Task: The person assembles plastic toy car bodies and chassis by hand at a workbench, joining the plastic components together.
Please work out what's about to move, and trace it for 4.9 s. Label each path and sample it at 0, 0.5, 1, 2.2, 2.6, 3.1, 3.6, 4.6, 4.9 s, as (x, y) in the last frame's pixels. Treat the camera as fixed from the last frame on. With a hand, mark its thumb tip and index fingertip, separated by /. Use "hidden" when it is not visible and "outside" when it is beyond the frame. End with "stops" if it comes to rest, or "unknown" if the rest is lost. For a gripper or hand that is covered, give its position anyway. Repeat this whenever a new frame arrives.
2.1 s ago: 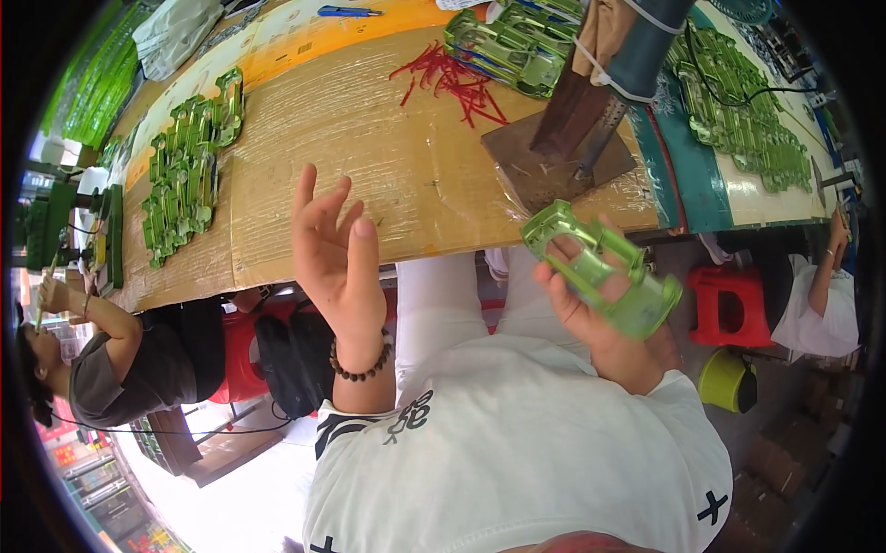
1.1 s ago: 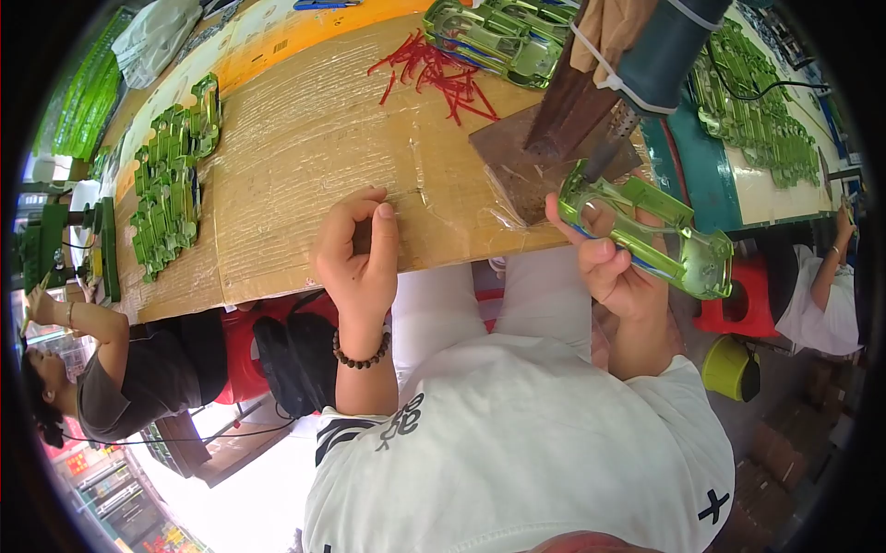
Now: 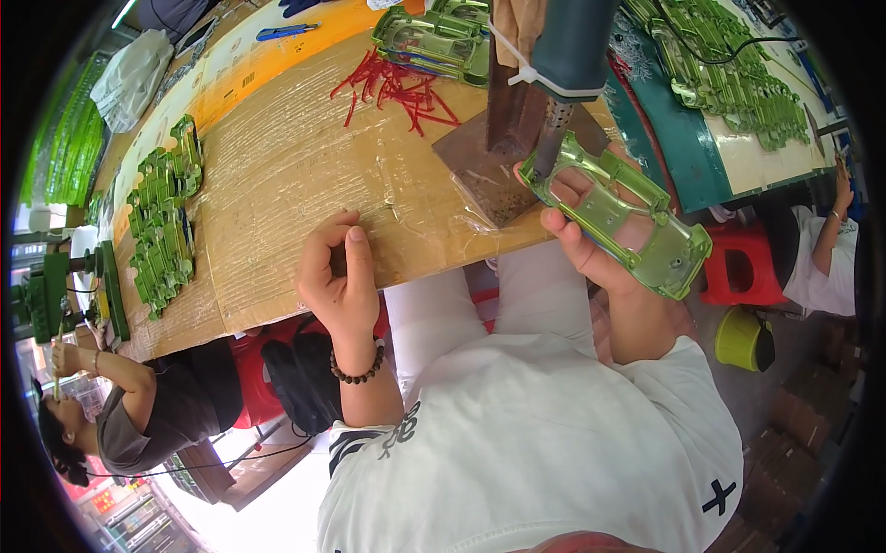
green toy car body: (617, 216) (622, 217) (618, 221) (633, 56) (646, 60) (681, 86) hidden hidden hidden
green toy car body: (179, 243) (179, 243) (179, 243) (179, 243) (179, 243) (179, 243) (179, 243) (210, 219) (241, 202)
green toy car body: (163, 257) (163, 257) (163, 257) (163, 257) (163, 257) (163, 257) (163, 257) (195, 242) (224, 218)
green toy car body: (151, 270) (151, 270) (151, 270) (151, 270) (151, 270) (151, 270) (151, 270) (172, 247) (194, 227)
green toy car body: (141, 282) (141, 282) (141, 282) (141, 282) (141, 282) (141, 282) (141, 282) (162, 272) (185, 254)
left hand: (350, 230)/(356, 229) (351, 229)/(354, 232) (352, 230)/(354, 233) (329, 222)/(334, 214) (328, 223)/(334, 214) (348, 232)/(350, 223) (242, 242)/(210, 239) (203, 207)/(169, 204) (239, 186)/(197, 180)
right hand: (612, 144)/(553, 155) (614, 144)/(555, 154) (611, 145)/(555, 158) (629, 45)/(650, 47) (643, 49)/(668, 54) (598, 234)/(612, 268) (372, 164)/(366, 145) (333, 156)/(332, 122) (326, 175)/(323, 138)

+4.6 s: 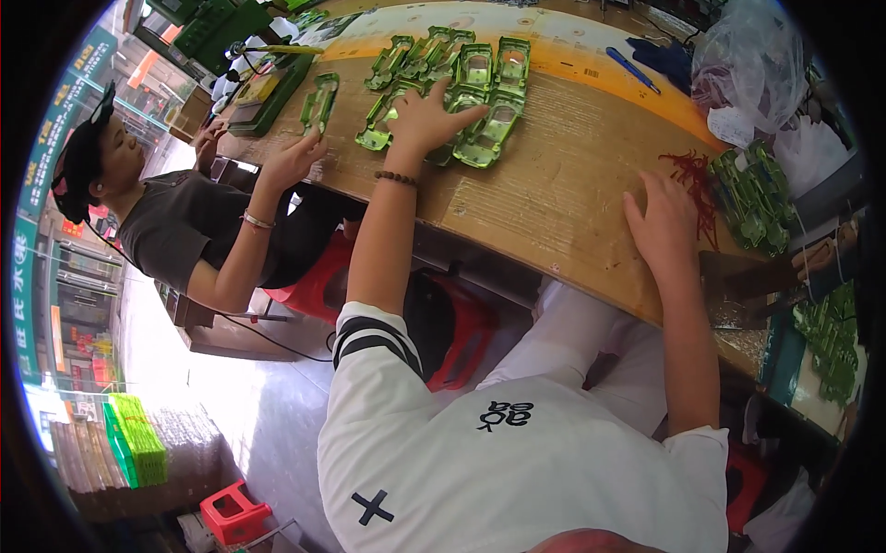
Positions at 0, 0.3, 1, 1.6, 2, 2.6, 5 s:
green toy car body: (489, 130) (552, 153) (556, 157) (556, 157) (556, 157) (556, 157) (599, 303)
green toy car body: (451, 130) (514, 144) (555, 161) stops
green toy car body: (415, 111) (467, 120) (511, 148) stops
green toy car body: (383, 118) (430, 129) (449, 130) (465, 132) stops
green toy car body: (511, 66) (511, 66) (539, 66) (593, 93) stops
green toy car body: (473, 69) (473, 69) (511, 58) (571, 87) stops
green toy car body: (447, 54) (447, 54) (447, 54) (446, 58) (465, 61) (534, 78) (545, 80)
green toy car body: (422, 55) (422, 55) (422, 55) (427, 48) (445, 48) (511, 57) (514, 69)
green toy car body: (392, 62) (392, 62) (392, 62) (402, 47) (421, 44) (485, 46) (478, 62)
left hand: (486, 115)/(442, 80) (544, 137)/(498, 92) (548, 77)/(512, 51) (439, 55)/(402, 35) (463, 65)/(441, 49) (520, 64)/(497, 55) (601, 316)/(612, 289)
right hand: (636, 195)/(649, 174) (632, 204)/(646, 180) (621, 294)/(630, 278) (622, 299)/(630, 284) (621, 293)/(628, 278) (621, 294)/(629, 279) (668, 241)/(667, 232)

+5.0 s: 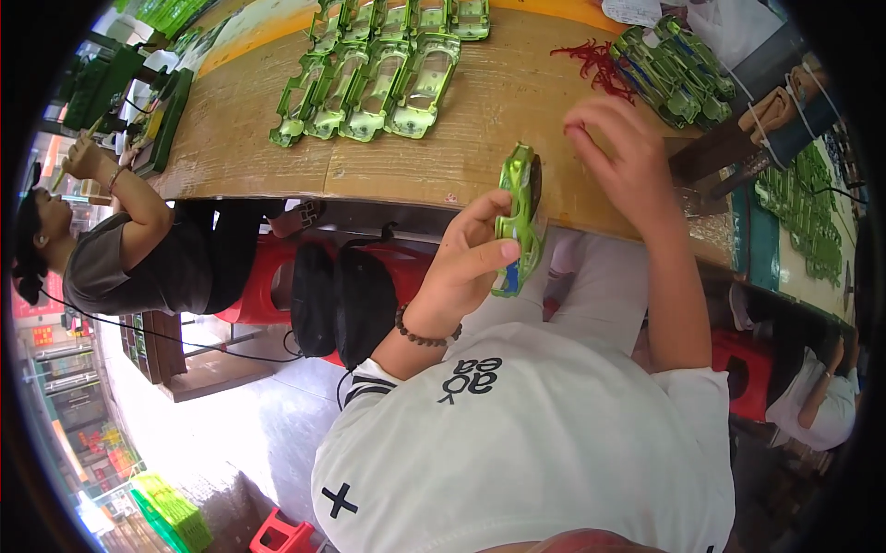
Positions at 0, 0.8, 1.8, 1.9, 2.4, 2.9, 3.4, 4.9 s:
green toy car body: (518, 221) (517, 193) (514, 207) (515, 209) (522, 217) (531, 236) (522, 238) (612, 287)
thin red plastic taillight strip: (569, 129) (632, 198) hidden hidden hidden hidden hidden (657, 312)
left hand: (513, 235)/(528, 202) (489, 198)/(483, 142) (512, 238)/(452, 158) (508, 236)/(459, 160) (504, 247)/(475, 168) (511, 294)/(464, 188) (523, 280)/(437, 191) (598, 212)/(630, 251)
right hand: (581, 133)/(576, 123) (622, 213)/(639, 202) (600, 231)/(627, 206) (598, 221)/(627, 202) (604, 221)/(637, 207) (607, 240)/(643, 232) (577, 266)/(627, 228) (657, 334)/(677, 298)

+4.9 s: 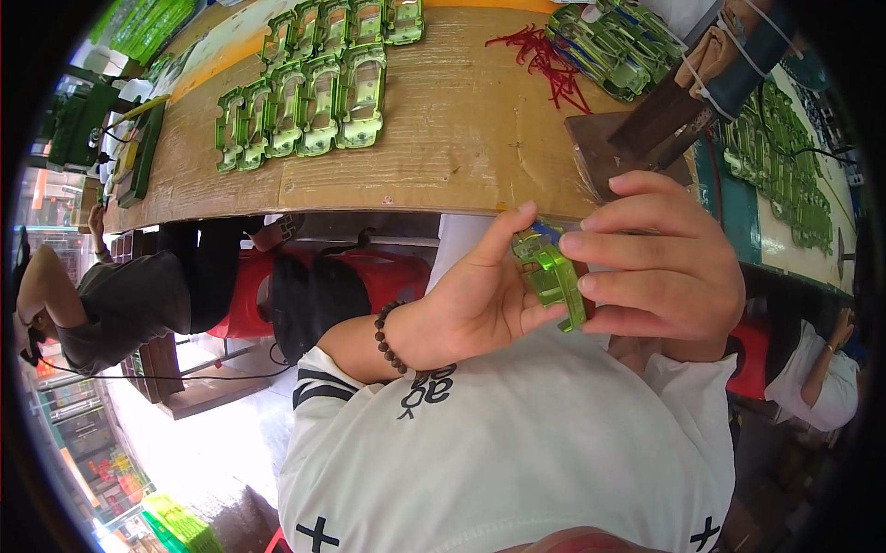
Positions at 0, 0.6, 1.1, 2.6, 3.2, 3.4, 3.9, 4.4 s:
green toy car body: (550, 274) (478, 230) (503, 230) (604, 265) (637, 275) (648, 234) (676, 224) (680, 230)
thin red plastic taillight strip: (587, 297) (550, 251) (542, 261) hidden hidden hidden hidden hidden
left hand: (523, 199)/(571, 235) (398, 198)/(486, 184) (432, 180)/(518, 187) (524, 242)/(603, 254) (572, 312)/(587, 273) (532, 191)/(534, 151) (519, 170)/(517, 134) (518, 174)/(518, 139)
right hand: (594, 321)/(604, 280) (559, 268)/(562, 247) (571, 280)/(574, 254) (659, 343)/(660, 226) (676, 243)/(638, 218) (658, 192)/(627, 182) (670, 176)/(622, 162) (672, 175)/(629, 163)

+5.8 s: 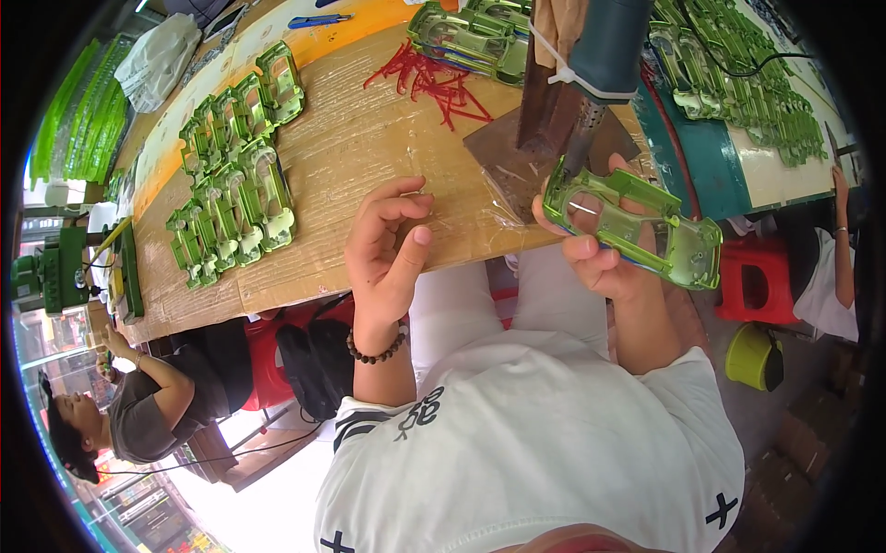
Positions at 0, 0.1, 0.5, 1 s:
right hand: (609, 156)/(542, 178) (610, 156)/(544, 178) (626, 146)/(585, 162) (625, 143)/(570, 151)

